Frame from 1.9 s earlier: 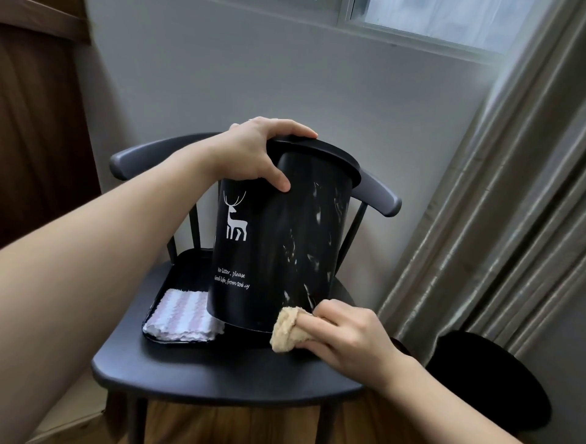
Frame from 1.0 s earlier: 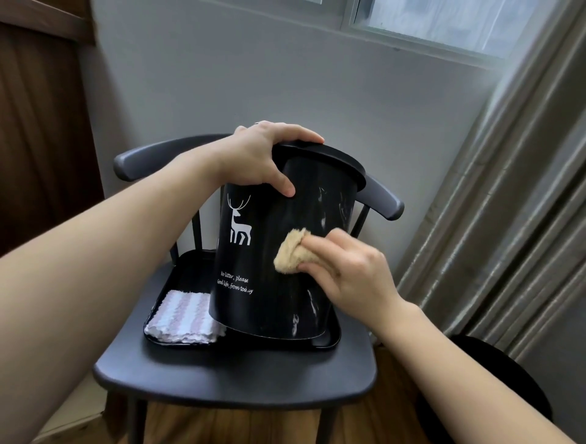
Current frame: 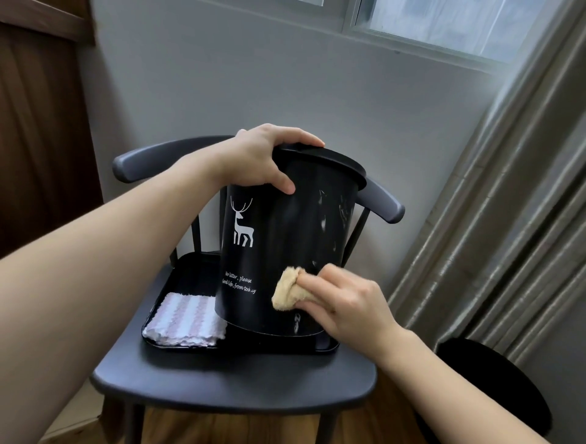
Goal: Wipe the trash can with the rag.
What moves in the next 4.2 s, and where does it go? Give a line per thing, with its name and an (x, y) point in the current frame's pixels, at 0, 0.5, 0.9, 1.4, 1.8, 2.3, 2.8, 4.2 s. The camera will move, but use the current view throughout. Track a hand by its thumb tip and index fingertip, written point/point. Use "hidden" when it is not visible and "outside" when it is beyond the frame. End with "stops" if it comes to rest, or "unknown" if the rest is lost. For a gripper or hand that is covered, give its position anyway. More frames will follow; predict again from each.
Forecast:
beige rag: (288, 289) (294, 319) (299, 314) (302, 326) (297, 326) (300, 301) (304, 285) (301, 322)
left hand: (294, 193)/(326, 145) (290, 185)/(320, 142) (292, 184)/(323, 140) (288, 182)/(318, 141) (288, 184)/(319, 142) (291, 184)/(322, 142) (291, 185)/(321, 143) (310, 195)/(335, 141)
right hand: (300, 295)/(299, 278) (307, 320)/(303, 304) (311, 315)/(309, 302) (314, 323)/(310, 312) (310, 323)/(306, 313) (312, 301)/(310, 288) (316, 288)/(315, 275) (314, 320)/(308, 305)

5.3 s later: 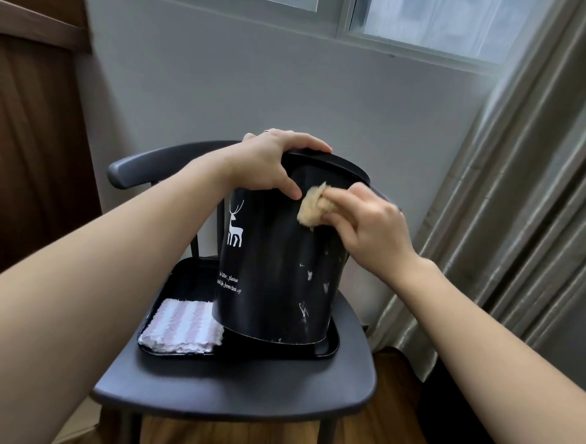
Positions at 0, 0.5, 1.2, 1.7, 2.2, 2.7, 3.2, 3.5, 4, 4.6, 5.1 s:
beige rag: (313, 207) (323, 180) (304, 231) (304, 230) (302, 226) (297, 255) (297, 265) (292, 334) (278, 339) (303, 289) (346, 224)
left hand: (300, 196)/(333, 147) (295, 198)/(333, 144) (290, 199)/(327, 150) (293, 198)/(330, 149) (287, 199)/(325, 153) (288, 197)/(326, 152) (290, 197)/(327, 151) (287, 197)/(323, 152) stops
right hand: (328, 209)/(322, 192) (326, 186)/(328, 168) (323, 225)/(306, 214) (322, 223)/(303, 211) (320, 221)/(307, 211) (315, 249)/(304, 239) (318, 261)/(307, 252) (309, 329)/(299, 321) (295, 333)/(284, 329) (320, 289)/(314, 273) (362, 233)/(363, 220)

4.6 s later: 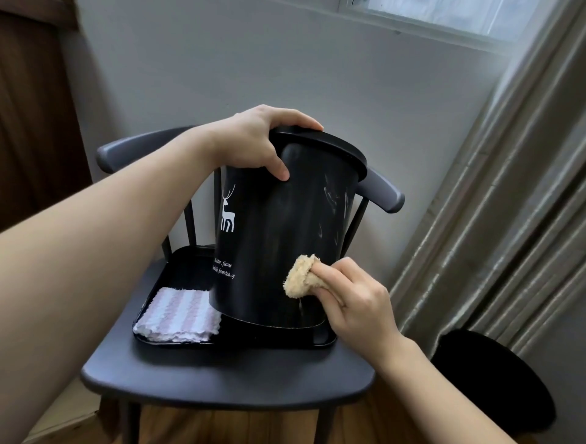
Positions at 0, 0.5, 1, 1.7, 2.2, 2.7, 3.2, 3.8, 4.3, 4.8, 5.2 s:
beige rag: (301, 277) (347, 210) (325, 222) (323, 228) (320, 229) (304, 230) (298, 231) (304, 234) (309, 240) (299, 267) (301, 273)
right hand: (319, 278)/(313, 261) (363, 220)/(364, 206) (339, 226)/(329, 210) (327, 229)/(343, 232) (325, 233)/(329, 224) (308, 231)/(324, 213) (314, 239)/(312, 213) (326, 245)/(312, 218) (312, 257)/(314, 225) (305, 284)/(304, 260) (309, 287)/(307, 267)

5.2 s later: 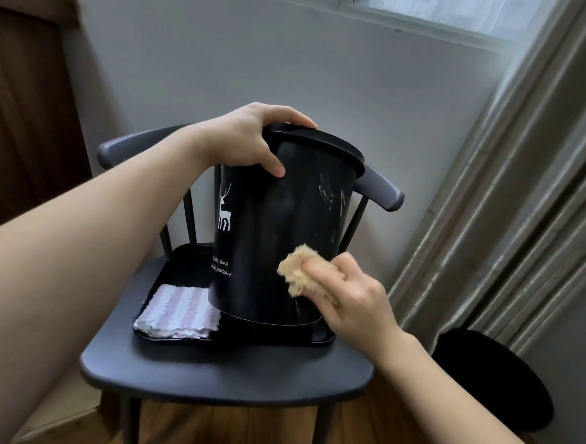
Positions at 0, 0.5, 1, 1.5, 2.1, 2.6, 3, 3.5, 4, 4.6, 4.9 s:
beige rag: (300, 270) (308, 282) (309, 281) (317, 256) (310, 225) (312, 214) (315, 196) (328, 168) (315, 187) (309, 204) (298, 246)
left hand: (279, 177)/(316, 131) (285, 170)/(313, 127) (279, 165)/(305, 126) (280, 167)/(310, 130) (296, 171)/(326, 125) (291, 162)/(313, 123) (291, 164)/(312, 124) (292, 170)/(315, 129) (287, 173)/(314, 131) (289, 171)/(310, 128) (290, 170)/(309, 127)
right hand: (309, 284)/(306, 264) (306, 298)/(313, 264) (321, 282)/(315, 269) (322, 254)/(320, 241) (319, 227)/(320, 210) (319, 227)/(320, 199) (319, 196)/(319, 183) (337, 156)/(335, 145) (318, 186)/(319, 163) (315, 205)/(317, 185) (306, 251)/(307, 226)

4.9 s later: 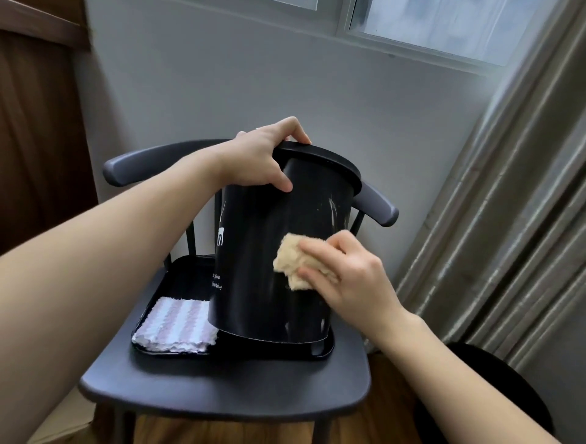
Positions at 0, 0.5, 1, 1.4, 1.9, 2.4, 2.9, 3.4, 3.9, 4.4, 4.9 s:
beige rag: (296, 261) (290, 282) (299, 295) (293, 325) (285, 332) (282, 299) (313, 196) (311, 202) (297, 235) (291, 282) (293, 318)
left hand: (288, 188)/(307, 148) (288, 188)/(306, 148) (284, 188)/(300, 148) (279, 177)/(306, 142) (288, 191)/(316, 151) (295, 192)/(323, 149) (294, 188)/(323, 151) (291, 188)/(321, 151) (287, 188)/(319, 150) (287, 188)/(318, 150) (299, 184)/(310, 147)
right hand: (303, 266)/(304, 242) (298, 288)/(298, 268) (306, 298)/(309, 276) (298, 330)/(299, 304) (290, 338)/(288, 312) (289, 307)/(287, 282) (314, 197)/(316, 177) (313, 201)/(316, 180) (301, 238)/(303, 217) (297, 287)/(300, 262) (297, 321)/(302, 298)

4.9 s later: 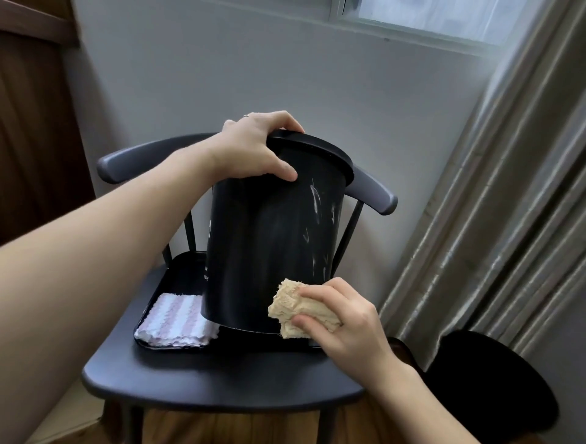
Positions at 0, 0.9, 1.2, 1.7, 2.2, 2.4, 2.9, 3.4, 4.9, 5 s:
beige rag: (293, 308) (293, 318) (302, 223) (311, 192) (305, 207) (299, 231) (300, 234) (296, 281) (293, 326) (294, 285)
left hand: (295, 173)/(305, 136) (299, 180)/(320, 129) (296, 180)/(326, 132) (296, 181)/(326, 133) (287, 183)/(319, 130) (279, 181)/(313, 128) (283, 182)/(317, 129) (279, 182)/(314, 129) (276, 183)/(308, 133) (276, 182)/(307, 131)
right hand: (297, 312)/(301, 289) (297, 320)/(296, 294) (304, 219)/(306, 196) (313, 188)/(314, 168) (308, 203)/(304, 184) (305, 226)/(302, 207) (307, 231)/(305, 211) (304, 276)/(300, 254) (301, 320)/(296, 300) (303, 282)/(301, 261)

